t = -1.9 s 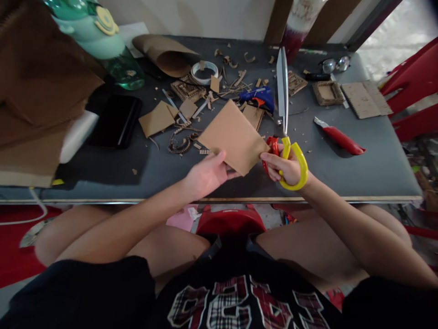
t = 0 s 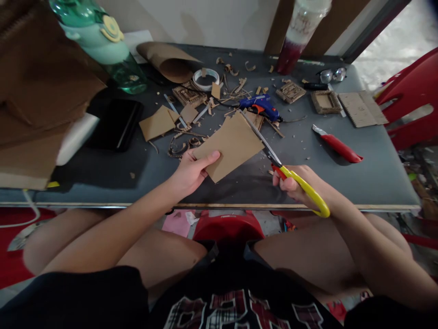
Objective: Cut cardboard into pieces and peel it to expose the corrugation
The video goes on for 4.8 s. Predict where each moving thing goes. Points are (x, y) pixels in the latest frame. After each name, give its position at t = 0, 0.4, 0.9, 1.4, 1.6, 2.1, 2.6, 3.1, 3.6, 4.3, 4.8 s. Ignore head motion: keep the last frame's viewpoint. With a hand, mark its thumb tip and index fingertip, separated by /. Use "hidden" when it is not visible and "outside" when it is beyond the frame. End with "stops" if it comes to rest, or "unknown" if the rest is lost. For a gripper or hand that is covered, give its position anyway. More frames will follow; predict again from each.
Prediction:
scissors with yellow and red handles: (279, 166) (277, 166) (277, 165) (279, 137) (280, 139) (282, 143) (283, 151) (279, 164) (280, 165) (282, 160) (280, 163)
larger stack of cardboard rectangles: (229, 146) (229, 148) (234, 153) (235, 171) (232, 162) (231, 165) (219, 136) (213, 129) (215, 129) (210, 119) (214, 124)
left hand: (221, 151)/(218, 148) (222, 152)/(218, 150) (226, 158)/(221, 156) (231, 167)/(223, 146) (228, 157)/(214, 132) (196, 134)/(214, 133) (230, 149)/(221, 146) (223, 142)/(214, 137) (224, 140)/(219, 139) (222, 140)/(211, 142) (225, 142)/(217, 140)
right hand: (277, 180)/(279, 189) (265, 175)/(286, 190) (260, 173)/(285, 188) (258, 158)/(267, 163) (257, 165)/(263, 166) (255, 162)/(267, 169) (282, 158)/(272, 172) (286, 183)/(278, 184) (288, 186)/(274, 183) (291, 193)/(276, 176) (295, 195)/(276, 178)

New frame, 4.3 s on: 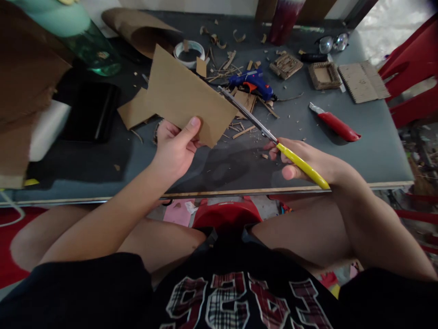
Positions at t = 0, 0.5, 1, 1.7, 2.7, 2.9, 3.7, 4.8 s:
scissors with yellow and red handles: (275, 141) (273, 145) (271, 145) (267, 149) (265, 153) (266, 152) (264, 152) (302, 118)
larger stack of cardboard rectangles: (190, 97) (196, 103) (195, 106) (195, 118) (195, 121) (198, 120) (203, 126) (224, 146)
left hand: (206, 121)/(196, 125) (209, 123)/(203, 123) (212, 127)/(205, 119) (210, 134)/(196, 104) (207, 137)/(196, 114) (209, 136)/(201, 115) (210, 136)/(204, 119) (214, 135)/(223, 114)
right hand: (284, 175)/(270, 160) (287, 176)/(270, 162) (284, 171)/(266, 161) (291, 174)/(258, 169) (276, 178)/(268, 176) (272, 171)/(269, 175) (260, 164)/(282, 173) (285, 121)/(307, 136)

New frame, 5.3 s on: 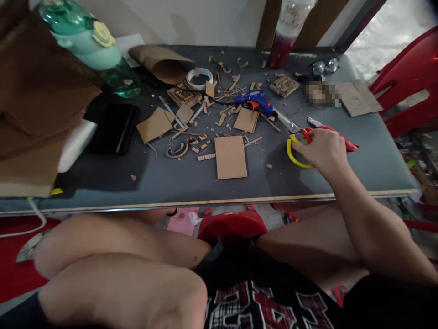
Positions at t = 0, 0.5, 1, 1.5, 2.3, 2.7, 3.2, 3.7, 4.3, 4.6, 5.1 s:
scissors with yellow and red handles: (294, 132) (290, 131) (296, 124) stops
larger stack of cardboard rectangles: (231, 157) (231, 157) (244, 154) (240, 153) (152, 109) stops
smaller stack of cardboard squares: (246, 121) (246, 121) (246, 121) (246, 121) (246, 121) (246, 121) (246, 122) (242, 123) (233, 133) (234, 123) (233, 120)
red utility knife: (346, 143) (346, 143) (340, 134) (336, 133) stops
right hand: (292, 143)/(303, 144) (289, 139)/(292, 131) (292, 134)/(290, 125) (282, 139)/(278, 132) (270, 145)/(262, 143) unknown

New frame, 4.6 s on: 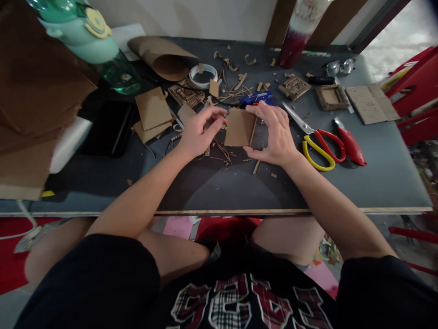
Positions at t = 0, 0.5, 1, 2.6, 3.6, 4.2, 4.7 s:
scissors with yellow and red handles: (309, 133) (309, 133) (309, 133) hidden (269, 159) (283, 123) (277, 128)
smaller stack of cardboard squares: (240, 128) (240, 126) (229, 128) (229, 126) (238, 134) (246, 152) (233, 152)
left hand: (225, 119)/(228, 113) (233, 125)/(232, 129) (229, 123)/(227, 125) (222, 119)/(231, 119) (235, 127)/(236, 132) (250, 158)/(246, 144) (243, 149)/(239, 129)
right hand: (243, 148)/(249, 100) (243, 149)/(260, 94) (243, 135)/(244, 137) unknown

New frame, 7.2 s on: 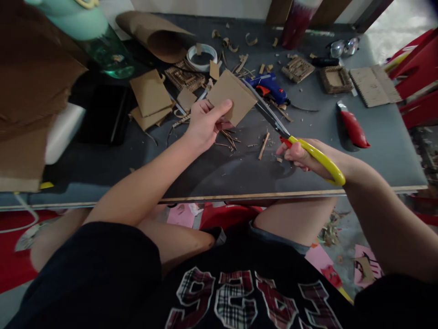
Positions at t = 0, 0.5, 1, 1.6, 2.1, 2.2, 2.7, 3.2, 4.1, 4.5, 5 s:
scissors with yellow and red handles: (288, 137) (286, 139) (285, 138) (285, 141) (286, 142) (285, 143) (285, 143) (280, 139) (308, 121) (297, 122) (324, 109)
smaller stack of cardboard squares: (233, 97) (232, 102) (235, 102) (235, 103) (236, 106) (237, 107) (245, 116) (248, 122) (240, 113) (235, 122) (235, 125)
left hand: (234, 100)/(223, 112) (234, 104)/(228, 111) (237, 105)/(230, 111) (239, 107)/(233, 111) (238, 110)/(234, 114) (243, 113)/(236, 118) (248, 119)/(239, 124) (251, 124)/(238, 123) (239, 119)/(237, 104) (235, 111)/(243, 116) (235, 132)/(238, 113)
right hand: (286, 144)/(283, 161) (284, 148)/(277, 160) (281, 144)/(276, 160) (275, 146)/(290, 162) (271, 147)/(296, 165) (272, 149)/(297, 165) (268, 147)/(293, 165) (264, 142)/(281, 163) (310, 120)/(291, 141) (300, 115)/(286, 146) (306, 119)/(323, 127)

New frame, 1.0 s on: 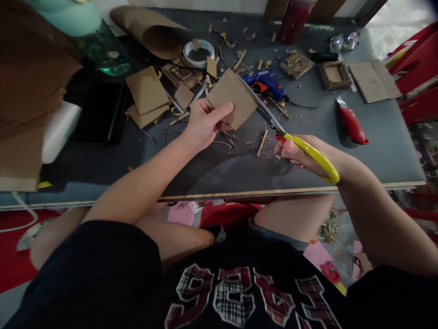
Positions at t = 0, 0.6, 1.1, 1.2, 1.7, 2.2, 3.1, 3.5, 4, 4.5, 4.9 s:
scissors with yellow and red handles: (283, 134) (283, 137) (284, 138) (283, 139) (283, 139) (278, 136) (307, 117) (295, 118) (323, 105) (305, 107) (308, 104)
smaller stack of cardboard squares: (233, 99) (232, 100) (234, 103) (235, 104) (243, 112) (246, 119) (238, 110) (233, 119) (233, 121) (228, 119) (238, 115)
left hand: (234, 101)/(228, 108) (236, 103)/(230, 107) (235, 106)/(232, 111) (240, 110)/(234, 115) (246, 115)/(237, 121) (248, 121)/(236, 120) (237, 115)/(235, 100) (232, 108)/(241, 113) (232, 129)/(236, 110) (233, 122)/(228, 75) (244, 119)/(238, 99)
right hand: (279, 140)/(274, 157) (272, 143)/(288, 159) (269, 144)/(295, 162) (270, 146)/(295, 162) (266, 144)/(291, 162) (262, 139)/(279, 160) (308, 116)/(290, 138) (298, 111)/(284, 143) (304, 116)/(322, 123) (296, 122)/(308, 115) (247, 119)/(246, 116)

